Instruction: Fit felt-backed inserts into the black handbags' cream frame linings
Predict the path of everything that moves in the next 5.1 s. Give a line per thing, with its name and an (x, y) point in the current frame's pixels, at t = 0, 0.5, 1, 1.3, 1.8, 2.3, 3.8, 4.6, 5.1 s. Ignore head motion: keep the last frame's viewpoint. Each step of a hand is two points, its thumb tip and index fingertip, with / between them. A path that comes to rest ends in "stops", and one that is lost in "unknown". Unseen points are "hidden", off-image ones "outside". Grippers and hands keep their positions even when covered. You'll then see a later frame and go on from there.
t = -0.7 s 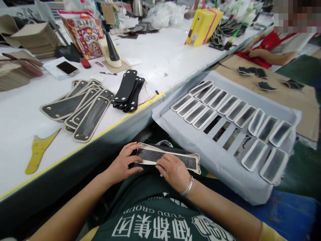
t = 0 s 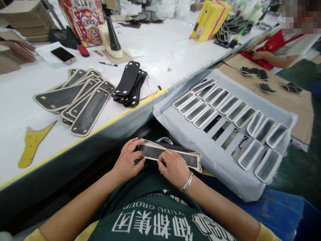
left hand: (143, 158)/(143, 161) (143, 158)/(143, 155) (145, 155)/(139, 137) (146, 142)/(151, 143) (146, 144)/(151, 144) (145, 144)/(150, 144) (163, 161)/(166, 151) (177, 172)/(177, 150) (161, 164)/(163, 146)
right hand: (160, 161)/(161, 163) (160, 161)/(159, 155) (158, 168)/(153, 160) (165, 148)/(161, 145) (164, 149)/(160, 145) (164, 150)/(160, 144) (167, 167)/(170, 153) (189, 165)/(187, 155) (174, 168)/(174, 148)

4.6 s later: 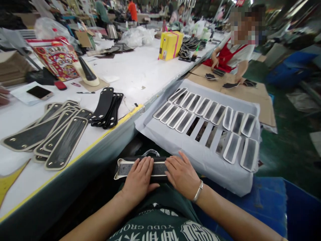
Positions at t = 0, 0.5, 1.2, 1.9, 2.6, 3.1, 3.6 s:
black handbag with cream frame and felt insert: (148, 169) (146, 168) (143, 172) (141, 172) (151, 174) (147, 173) (147, 174)
left hand: (157, 183)/(154, 161) (141, 179)/(141, 160) (137, 183)/(140, 161) (128, 183)/(132, 162) (151, 186)/(149, 160) (156, 179)/(158, 161) (172, 185)/(171, 160)
right hand: (165, 173)/(163, 163) (154, 179)/(151, 159) (153, 183)/(151, 163) (140, 185)/(144, 162) (162, 187)/(159, 162) (193, 166)/(195, 156) (189, 169)/(181, 164)

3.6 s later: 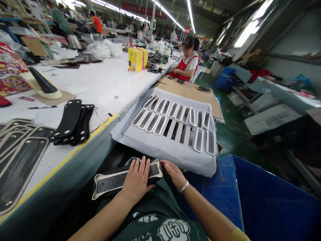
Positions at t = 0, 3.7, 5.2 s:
black handbag with cream frame and felt insert: (127, 179) (130, 188) (128, 176)
yellow flat pointed tool: hidden (93, 214) (167, 163)
left hand: (154, 183)/(150, 160) outside (152, 176)/(151, 158)
right hand: (165, 164)/(160, 162) (93, 227)/(87, 222) (161, 155)/(164, 162)

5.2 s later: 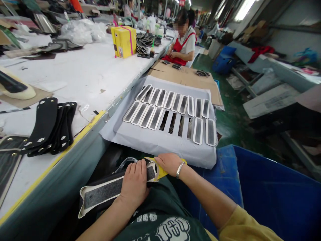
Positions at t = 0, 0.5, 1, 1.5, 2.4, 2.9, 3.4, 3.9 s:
yellow flat pointed tool: (161, 170) (169, 165) (181, 161) (164, 158) (166, 153) (159, 168) (158, 165) (159, 162)
left hand: (146, 181)/(145, 161) (152, 187)/(157, 163) (152, 186)/(154, 168) (153, 185)/(152, 169) (152, 183)/(145, 169) stops
right hand: (156, 157)/(160, 163) (166, 151)/(167, 162) (184, 142)/(175, 154) (168, 137)/(158, 151) (161, 140)/(163, 148) (152, 154)/(157, 159) (149, 154)/(152, 156) (146, 154)/(152, 157)

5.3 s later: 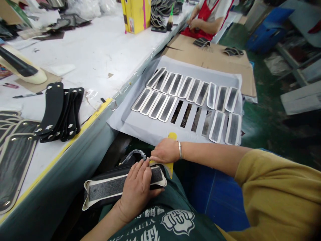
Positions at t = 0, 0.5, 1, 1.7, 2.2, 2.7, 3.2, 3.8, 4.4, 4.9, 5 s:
black handbag with cream frame and felt insert: (123, 187) (124, 187) (124, 188) (121, 188) (121, 190) (120, 191) (117, 192) (115, 190) stops
yellow flat pointed tool: (169, 164) (171, 168) (172, 168) (180, 170) (179, 188) (169, 187) (169, 188) (166, 189) (164, 186) stops
left hand: (161, 186)/(151, 171) (162, 187)/(153, 173) (162, 188)/(154, 174) (159, 188)/(151, 168) (158, 187)/(159, 166) (152, 187)/(157, 161) (152, 187)/(155, 159) (152, 187)/(155, 161) (154, 199)/(155, 161) (155, 192)/(151, 158) (156, 192)/(151, 158)
right hand: (150, 159)/(156, 157) (153, 159)/(160, 159) (153, 161)/(160, 159) (169, 152)/(172, 160) (176, 171)/(177, 175) (165, 168)/(168, 171) (159, 171)/(164, 171) (162, 169)/(167, 172) (169, 171)/(169, 175) (167, 170)/(169, 172) (166, 170)/(168, 172)

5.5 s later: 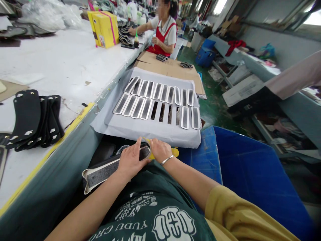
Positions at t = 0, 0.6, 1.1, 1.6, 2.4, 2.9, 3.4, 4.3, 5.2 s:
yellow flat pointed tool: (154, 153) (174, 137) (167, 139) (152, 135) (155, 132) (162, 131) (152, 139) (172, 146) (167, 143)
left hand: (149, 158)/(141, 138) (144, 158)/(140, 142) (148, 155)/(142, 143) stops
right hand: (151, 141)/(152, 144) (172, 120)/(160, 131) (170, 122)/(162, 133) (152, 117)/(148, 133) (159, 113)/(153, 127) (159, 115)/(153, 130) (155, 117)/(153, 133) (167, 127)/(162, 142) (169, 126)/(165, 140)

